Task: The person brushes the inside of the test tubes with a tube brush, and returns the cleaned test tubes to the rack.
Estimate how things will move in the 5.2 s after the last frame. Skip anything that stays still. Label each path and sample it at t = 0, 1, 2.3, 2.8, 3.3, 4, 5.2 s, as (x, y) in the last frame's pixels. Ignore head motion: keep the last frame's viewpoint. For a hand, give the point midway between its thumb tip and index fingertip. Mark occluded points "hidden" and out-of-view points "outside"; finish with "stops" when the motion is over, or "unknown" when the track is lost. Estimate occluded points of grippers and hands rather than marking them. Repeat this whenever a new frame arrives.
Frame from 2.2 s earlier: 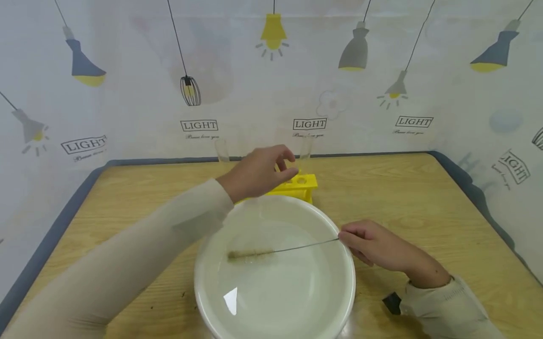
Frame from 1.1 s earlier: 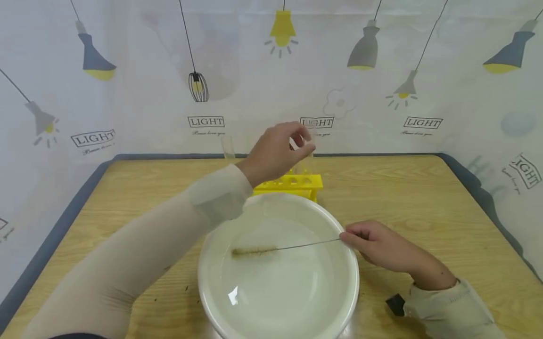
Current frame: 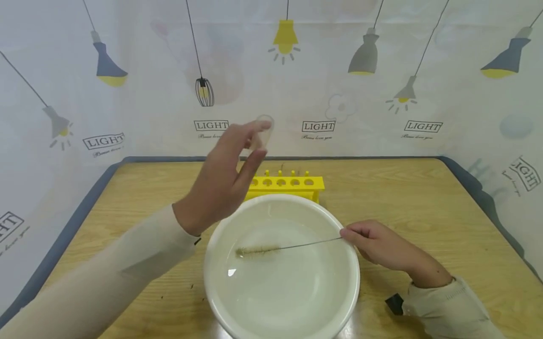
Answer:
clear glass test tube: (260, 139) (210, 221) (209, 236) stops
wire-handled tube brush: (296, 246) (298, 245) (318, 229) (324, 218) (324, 215) (321, 218) (312, 221)
left hand: (269, 140) (241, 211) (243, 226) stops
right hand: (336, 235) (339, 234) (376, 208) (388, 203) (391, 201) (382, 204) (370, 210)

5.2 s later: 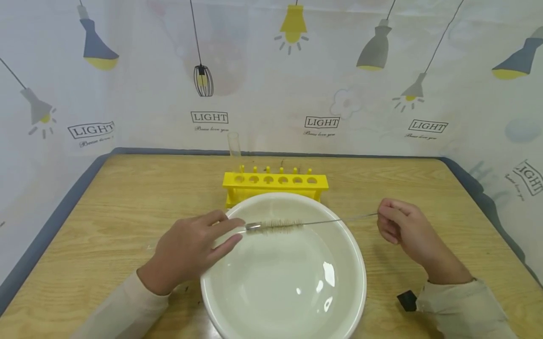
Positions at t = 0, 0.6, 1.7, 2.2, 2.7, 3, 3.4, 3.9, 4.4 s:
wire-handled tube brush: (315, 222) (312, 228) (301, 227) (296, 229) (294, 230) (294, 231) (297, 230) (297, 231) (297, 235)
right hand: (376, 213) (373, 219) (363, 219) (358, 224) (355, 222) (354, 223) (360, 225) (362, 230) (364, 231)

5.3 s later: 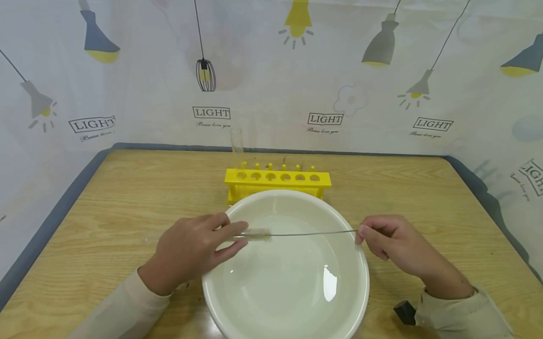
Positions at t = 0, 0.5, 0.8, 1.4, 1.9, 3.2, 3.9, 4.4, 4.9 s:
clear glass test tube: (204, 237) (205, 237) (205, 237) (205, 236) (205, 235) (225, 239) (228, 239) (231, 243) (233, 241)
wire-handled tube brush: (290, 234) (284, 234) (283, 233) (277, 233) (270, 234) (264, 241) (252, 243) (257, 242) (261, 243)
left hand: (248, 232) (247, 232) (247, 232) (248, 231) (248, 233) (262, 238) (268, 242) stops
right hand: (355, 232) (348, 230) (347, 233) (341, 237) (338, 242) (331, 245) (325, 252) (331, 252) (342, 251)

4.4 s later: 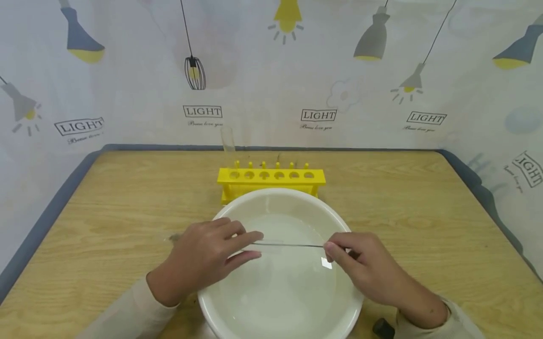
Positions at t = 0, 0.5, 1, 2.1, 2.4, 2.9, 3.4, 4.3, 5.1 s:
wire-handled tube brush: (249, 243) (253, 243) (260, 243) (269, 241) (268, 241) (273, 241) (276, 239) (272, 237) (276, 241)
right hand: (325, 250) (336, 249) (341, 247) (341, 249) (340, 247) (342, 245) (346, 243) (344, 242) (347, 253)

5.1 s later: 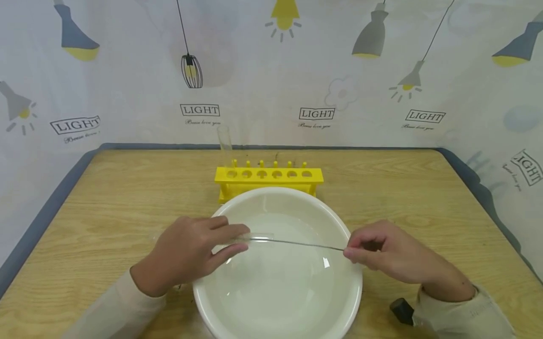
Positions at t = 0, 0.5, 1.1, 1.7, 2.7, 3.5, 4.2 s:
clear glass test tube: (213, 237) (212, 236) (208, 236) (206, 233) (205, 228) (203, 228) (193, 230)
wire-handled tube brush: (273, 240) (278, 239) (283, 236) (290, 234) (305, 235) (299, 220) (292, 217)
left hand: (250, 238) (248, 236) (244, 235) (240, 232) (240, 229) (232, 225) (225, 230)
right hand: (344, 252) (345, 247) (350, 237) (355, 240) (379, 240) (361, 225) (361, 217)

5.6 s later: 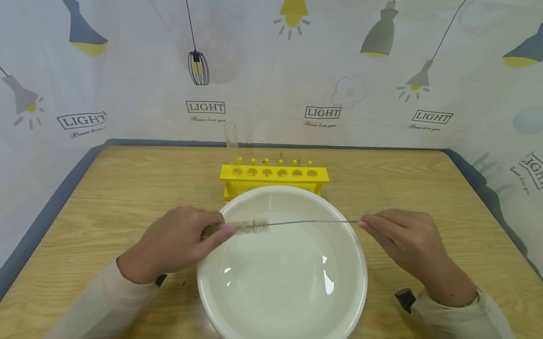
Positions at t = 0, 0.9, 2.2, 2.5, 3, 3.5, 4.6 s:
clear glass test tube: (197, 233) (199, 237) (211, 242) (213, 241) (219, 242) (223, 238) (226, 236)
wire-handled tube brush: (290, 222) (286, 230) (264, 247) (262, 246) (269, 248) (274, 241) (279, 235)
left hand: (226, 233) (227, 238) (243, 247) (244, 246) (248, 249) (251, 240) (256, 237)
right hand: (358, 223) (356, 228) (334, 249) (330, 251) (346, 253) (350, 247) (355, 238)

